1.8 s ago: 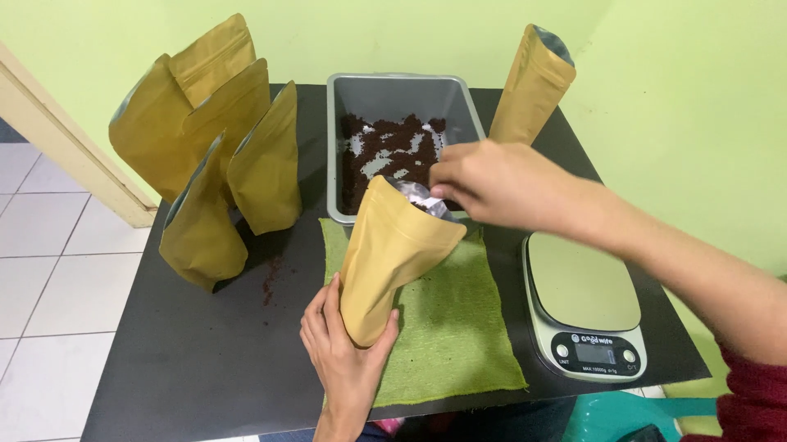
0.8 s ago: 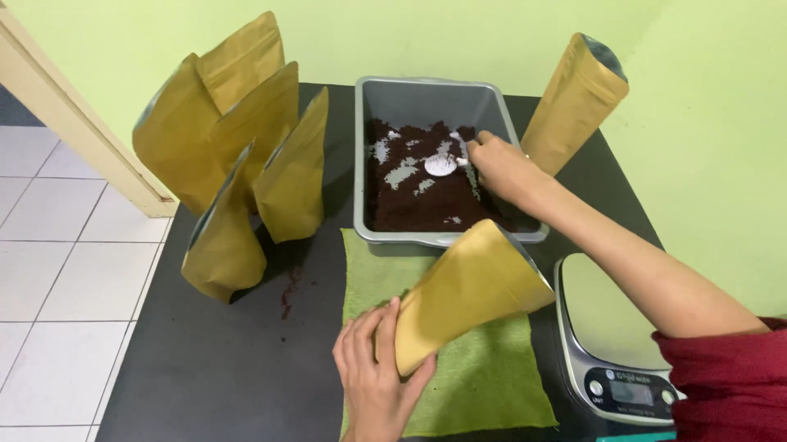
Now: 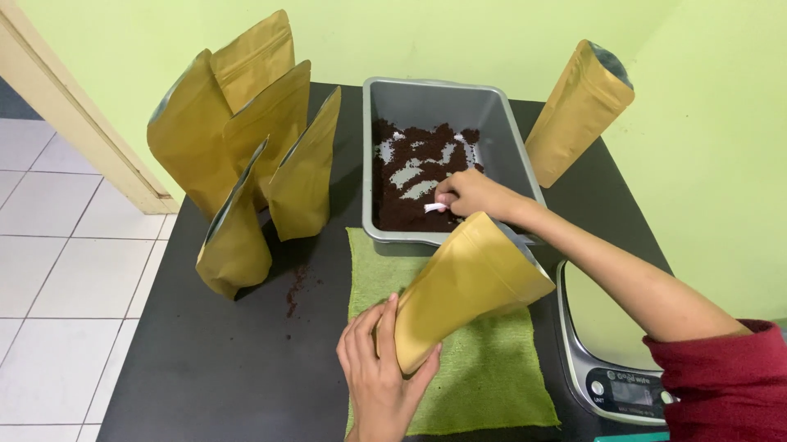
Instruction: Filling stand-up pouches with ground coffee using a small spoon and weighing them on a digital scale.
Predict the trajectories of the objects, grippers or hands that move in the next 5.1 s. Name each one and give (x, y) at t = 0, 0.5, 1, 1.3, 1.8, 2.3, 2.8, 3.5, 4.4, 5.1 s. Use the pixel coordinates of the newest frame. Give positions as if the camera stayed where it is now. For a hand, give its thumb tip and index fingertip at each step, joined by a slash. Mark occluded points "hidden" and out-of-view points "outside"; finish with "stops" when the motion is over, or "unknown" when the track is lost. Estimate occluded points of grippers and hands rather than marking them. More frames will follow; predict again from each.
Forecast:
tan stand-up pouch: (470, 285) (443, 277) (433, 276) (434, 276) (431, 277) (448, 277) (477, 291) (468, 287) (432, 279) (431, 281)
small white plastic spoon: (433, 207) (490, 179) (543, 181) (530, 213) (488, 229) (491, 134) (414, 159) (422, 209) (511, 172) (486, 232)
left hand: (436, 340)/(393, 299) (434, 343)/(376, 299) (436, 342)/(372, 297) (435, 341)/(373, 296) (434, 341)/(372, 296) (442, 347)/(380, 299) (436, 344)/(403, 302) (437, 347)/(390, 302) (434, 348)/(369, 301) (435, 347)/(370, 301)
right hand: (451, 196)/(446, 216) (510, 169)/(501, 187) (573, 168)/(574, 199) (572, 193)/(583, 219) (513, 222)/(501, 223) (511, 135)/(511, 137) (441, 155)/(429, 161) (436, 198)/(430, 211) (542, 160)/(531, 176) (514, 215)/(503, 226)

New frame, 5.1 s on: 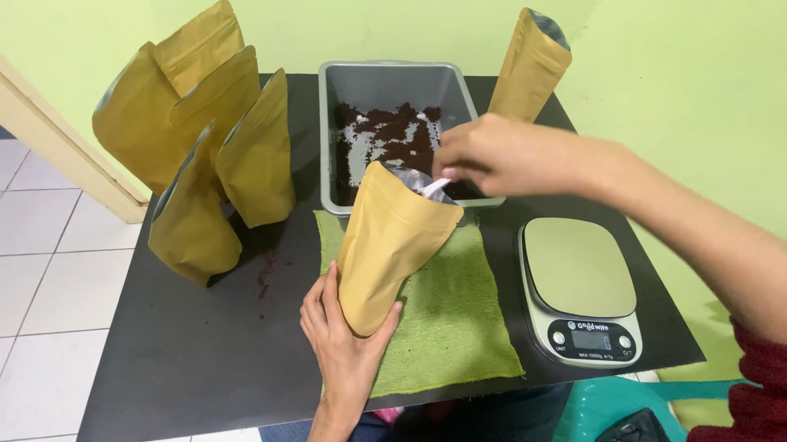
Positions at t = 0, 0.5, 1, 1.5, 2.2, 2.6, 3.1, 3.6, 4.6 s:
tan stand-up pouch: (389, 242) (385, 241) (432, 251) (426, 248) (377, 244) (378, 243) (381, 243) (360, 245) (486, 355)
small white plastic spoon: (432, 188) (433, 140) (432, 174) (398, 186) (451, 151) (465, 142) (427, 195) (455, 153) (476, 194)
left hand: (398, 304)/(331, 265) (397, 305)/(329, 266) (406, 309)/(358, 270) (400, 308)/(351, 267) (394, 308)/(322, 266) (393, 307)/(325, 266) (395, 309)/(325, 266) (384, 309)/(310, 268) (478, 362)/(415, 309)
right hand: (454, 169)/(447, 181) (476, 123)/(467, 120) (456, 161)/(447, 158) (409, 172)/(412, 182) (472, 137)/(471, 145) (497, 125)/(494, 138) (438, 190)/(429, 183) (493, 156)/(494, 150) (509, 347)/(523, 359)

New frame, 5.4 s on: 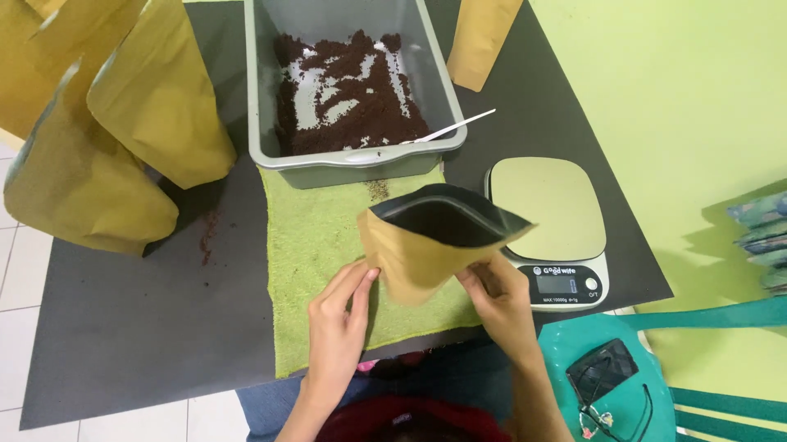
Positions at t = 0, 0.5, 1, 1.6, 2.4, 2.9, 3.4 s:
tan stand-up pouch: (437, 243) (461, 271) (614, 192) (622, 143) stops
left hand: (371, 276)/(384, 265) (374, 275)/(384, 255) (355, 278)/(359, 258) (345, 267)/(355, 254) (342, 258)/(352, 252) stops
right hand: (460, 269)/(456, 261) (465, 283)/(477, 256) (601, 227)/(611, 227) (625, 193)/(632, 194) (423, 279)/(419, 267) (427, 278)/(423, 271) (535, 274)/(528, 250)

